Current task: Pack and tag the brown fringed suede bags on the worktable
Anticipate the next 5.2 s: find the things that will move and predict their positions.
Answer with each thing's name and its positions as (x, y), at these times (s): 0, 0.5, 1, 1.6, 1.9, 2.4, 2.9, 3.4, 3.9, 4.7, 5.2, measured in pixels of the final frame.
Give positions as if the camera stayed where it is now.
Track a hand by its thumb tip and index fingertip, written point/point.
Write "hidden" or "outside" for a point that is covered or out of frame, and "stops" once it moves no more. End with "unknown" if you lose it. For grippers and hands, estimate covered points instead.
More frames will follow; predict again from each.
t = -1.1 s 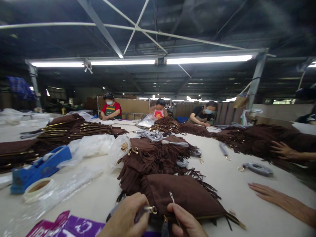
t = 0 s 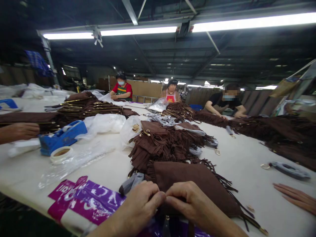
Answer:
gray plastic-wrapped bag handle: (132, 182) (132, 182) (135, 181) (135, 181) (134, 181) (133, 182) (161, 186) (144, 177) (151, 174) stops
thin white tie band: (163, 202) (163, 196) (160, 203) (160, 205) (160, 205) (160, 205) (159, 206) hidden hidden (164, 194) (155, 188)
left hand: (162, 195)/(158, 207) (163, 198)/(159, 204) (151, 219)/(150, 215) (149, 218)/(150, 217) (147, 221)/(149, 212) (155, 231)/(157, 207) (158, 179)/(158, 182) (159, 205)/(159, 215) (159, 188)/(153, 198) (163, 190)/(167, 199) (163, 196)/(156, 201)
right hand: (165, 198)/(167, 210) (167, 196)/(166, 205) (169, 203)/(167, 211) (169, 205)/(164, 210) (164, 207)/(160, 212) (161, 216)/(158, 225) (157, 190)/(165, 205) (163, 202)/(164, 199) (163, 196)/(161, 195) (168, 190)/(170, 199) (170, 203)/(174, 209)

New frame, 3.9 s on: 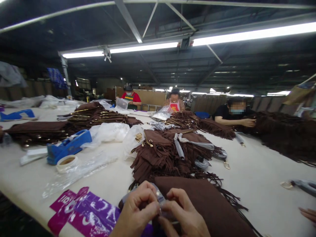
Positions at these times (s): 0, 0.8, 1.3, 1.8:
thin white tie band: hidden (165, 213) (155, 205) (151, 219)
left hand: (159, 205)/(152, 217) (163, 208)/(167, 219) (162, 215)/(156, 220) (152, 226)/(153, 230)
right hand: (163, 215)/(161, 214) (169, 208)/(171, 219) (170, 224)/(175, 232) unknown

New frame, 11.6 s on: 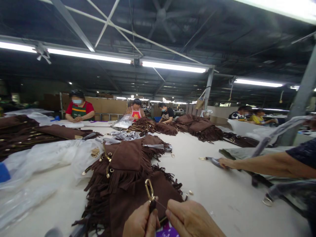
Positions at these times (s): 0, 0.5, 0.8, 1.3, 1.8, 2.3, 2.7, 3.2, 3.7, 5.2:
brown fringed suede bag: (134, 203) (134, 203) (134, 203) (134, 203) (146, 201) (147, 198) (145, 200) (145, 200) (142, 195) (141, 199)
coiled strap with gold clasp: hidden hidden hidden (191, 233) (203, 227) (153, 213) (144, 209) (146, 207) (142, 205) (139, 209)

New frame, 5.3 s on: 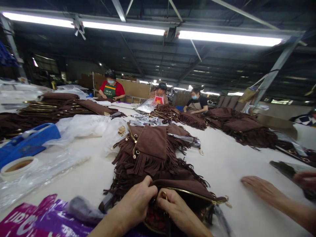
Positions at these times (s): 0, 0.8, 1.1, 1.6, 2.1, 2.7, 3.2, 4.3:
brown fringed suede bag: (170, 193) (169, 186) (171, 184) (174, 191) (172, 189) (172, 193) stops
coiled strap with gold clasp: (165, 201) (163, 196) (163, 194) hidden hidden (169, 224) (169, 224) hidden
left hand: (146, 203)/(155, 205) (143, 204)/(154, 196) (146, 197)/(152, 197) (152, 192)/(153, 198) (158, 191)/(156, 197) (162, 200)/(157, 200) (163, 202)/(158, 203) (161, 207)/(159, 210)
right hand: (158, 202)/(163, 205) (159, 201)/(158, 203) (159, 202)/(158, 203) (167, 197)/(165, 197) (170, 191)/(168, 192) (185, 191)/(182, 202) (179, 234)/outside (167, 206)/(162, 214)

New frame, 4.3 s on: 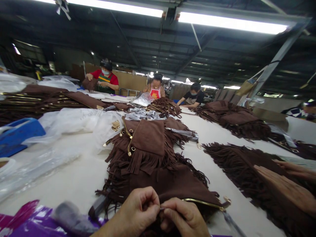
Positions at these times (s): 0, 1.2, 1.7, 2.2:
brown fringed suede bag: (167, 189) (165, 191) (162, 184) (167, 187)
left hand: (158, 210)/(156, 214) (136, 213)/(153, 205) (143, 211)/(153, 219) (138, 209)/(147, 212)

